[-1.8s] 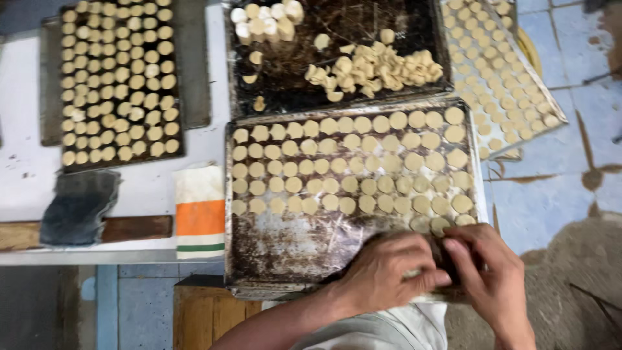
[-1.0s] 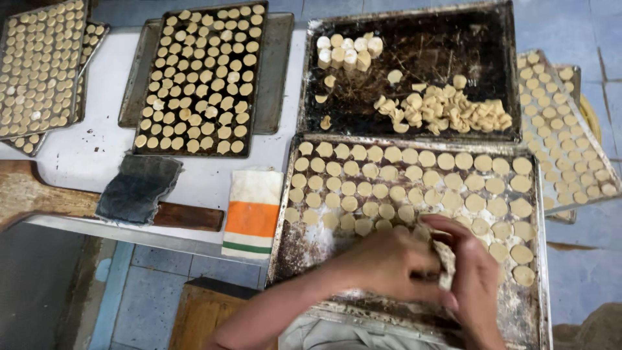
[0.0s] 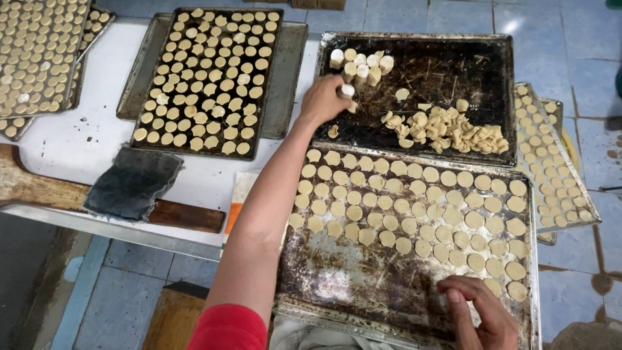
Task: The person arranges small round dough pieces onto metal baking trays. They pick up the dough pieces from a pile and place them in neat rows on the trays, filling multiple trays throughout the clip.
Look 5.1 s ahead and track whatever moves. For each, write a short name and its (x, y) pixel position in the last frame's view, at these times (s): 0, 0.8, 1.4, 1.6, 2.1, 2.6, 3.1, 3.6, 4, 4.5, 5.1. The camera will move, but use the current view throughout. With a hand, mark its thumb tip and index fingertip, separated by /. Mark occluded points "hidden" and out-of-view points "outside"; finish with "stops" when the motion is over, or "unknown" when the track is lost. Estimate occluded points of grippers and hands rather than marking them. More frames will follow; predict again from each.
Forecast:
stack of dough discs with floured top: (346, 92) (284, 278) (266, 287) (268, 288) (285, 284) (306, 292) (329, 296) (344, 297) (359, 302) (383, 306) (407, 326)
left hand: (352, 101)/(344, 89) (289, 288)/(293, 267) (273, 295)/(276, 272) (275, 295)/(278, 274) (291, 293)/(295, 271) (311, 300)/(316, 280) (336, 306)/(342, 285) (350, 305)/(357, 284) (365, 315)/(373, 292) (386, 317)/(393, 296) (410, 338)/(418, 317)
right hand: (455, 291)/(446, 287) (301, 286)/(302, 281) (282, 289)/(287, 288) (295, 260)/(301, 258) (308, 280)/(309, 276) (340, 274)/(348, 273) (343, 300)/(348, 294) (365, 299)/(366, 291) (374, 310)/(381, 306) (412, 308)/(416, 306) (456, 305)/(467, 312)

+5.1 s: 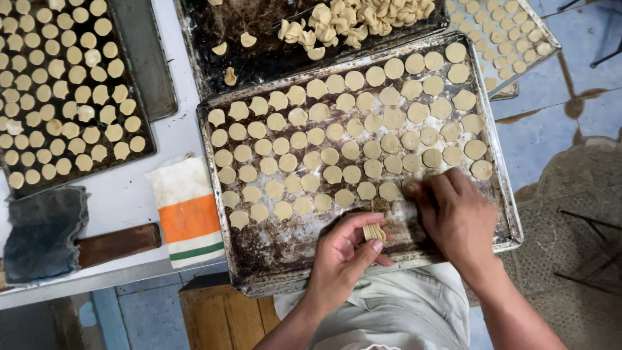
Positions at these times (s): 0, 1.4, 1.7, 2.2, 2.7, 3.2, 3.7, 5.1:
stack of dough discs with floured top: (373, 232) (222, 284) (233, 282) (253, 272) (272, 267) (289, 260) (313, 259) hidden
left hand: (378, 243)/(382, 219) (226, 294)/(223, 272) (236, 294)/(235, 269) (257, 281)/(254, 282) (273, 277)/(273, 277) (287, 271)/(288, 271) (312, 265)/(317, 266) outside
right hand: (417, 190)/(430, 192) (223, 290)/(226, 281) (243, 288)/(251, 279) (284, 244)/(290, 240) (300, 238)/(304, 232) (305, 250)/(308, 242) (318, 258)/(321, 253) (351, 235)/(378, 229)

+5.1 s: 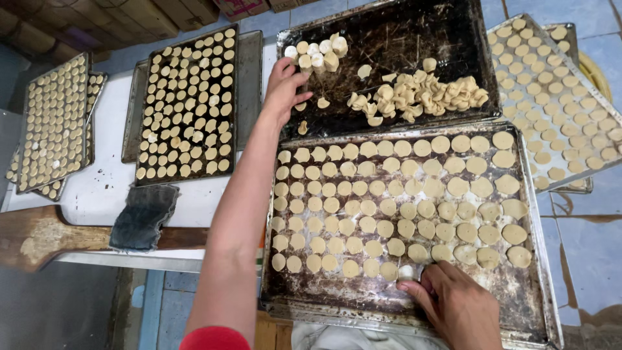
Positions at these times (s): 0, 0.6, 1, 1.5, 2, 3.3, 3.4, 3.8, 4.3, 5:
stack of beige dough discs: (305, 64) (314, 96) (395, 281) (395, 293) (428, 317) (430, 306) (428, 304) (430, 302) (447, 309) (446, 310)
left hand: (306, 71)/(292, 54) (329, 98)/(324, 87) (402, 294)/(408, 265) (407, 306)/(409, 286) (437, 332)/(443, 310) (437, 321)/(442, 296) (436, 318)/(441, 293) (439, 316)/(443, 291) (459, 324)/(464, 301) (453, 326)/(461, 302)
right hand: (402, 284)/(430, 286) (410, 281)/(430, 280) (420, 296)/(420, 285) (446, 294)/(445, 293) (462, 286)/(462, 278) (473, 301)/(489, 307) (472, 309)/(477, 307) (485, 294)/(498, 299) (497, 292)/(506, 292) (489, 311)/(492, 310)

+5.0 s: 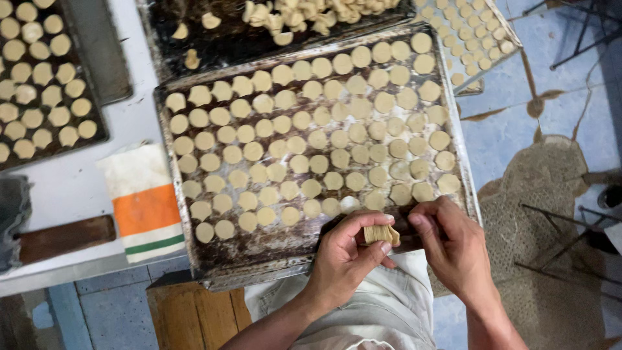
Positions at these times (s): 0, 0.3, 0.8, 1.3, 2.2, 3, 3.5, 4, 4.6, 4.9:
stack of beige dough discs: (379, 233) (315, 252) (169, 313) (169, 309) (197, 308) (241, 298) (261, 289) (288, 284) (319, 281) (335, 280)
left hand: (387, 247)/(391, 222) (321, 263)/(326, 237) (175, 320)/(172, 295) (176, 317)/(174, 294) (205, 318)/(199, 292) (245, 312)/(246, 284) (264, 303)/(265, 273) (288, 298)/(286, 298) (316, 293)/(318, 293) (328, 293)/(332, 293)
right hand: (416, 222)/(419, 220) (358, 237)/(365, 235) (185, 302)/(179, 294) (197, 275)/(207, 270) (215, 291)/(219, 284) (255, 303)/(262, 293) (292, 269)/(296, 261) (326, 263)/(336, 258) (350, 262)/(353, 259) (347, 282)/(345, 277)

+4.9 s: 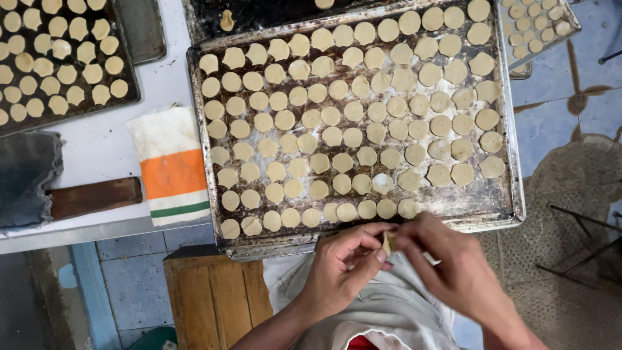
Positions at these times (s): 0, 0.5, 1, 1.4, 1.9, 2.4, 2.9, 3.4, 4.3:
stack of beige dough discs: hidden hidden hidden hidden hidden outside outside (278, 191) (376, 227)
left hand: (380, 255)/(383, 256) (347, 256)/(348, 234) (212, 238)/(204, 235) (198, 266)/(184, 261) (235, 239)/(222, 239) (252, 213)/(252, 217) (262, 207)/(261, 205) (288, 201)/(292, 164) (385, 243)/(383, 209)
right hand: (406, 243)/(402, 239) (412, 222)/(423, 218) (285, 212)/(285, 201) (234, 235)/(242, 226) (350, 66)/(335, 89) outside outside (303, 197)/(295, 184) (399, 239)/(399, 233)

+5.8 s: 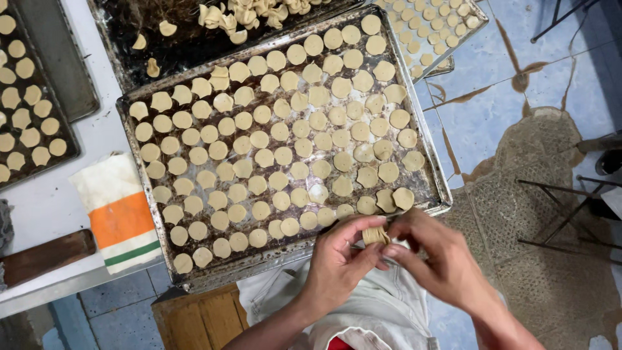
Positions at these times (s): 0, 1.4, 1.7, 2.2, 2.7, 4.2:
worn silver baking tray with rows of dough discs: (282, 148) (288, 143) (291, 147) (271, 155) (271, 155) (260, 151)
stack of beige dough discs: (374, 235) (118, 246) (92, 256) (83, 276) (74, 286) (69, 242)
left hand: (380, 246)/(384, 220) (123, 247)/(113, 229) (91, 259)/(87, 234) (97, 276)/(87, 252) (88, 285)/(78, 264) (47, 243)/(51, 221)
right hand: (393, 238)/(401, 227) (415, 167)/(434, 184) (411, 162)/(435, 174) (198, 92)/(194, 82) outside (410, 147)/(389, 155)

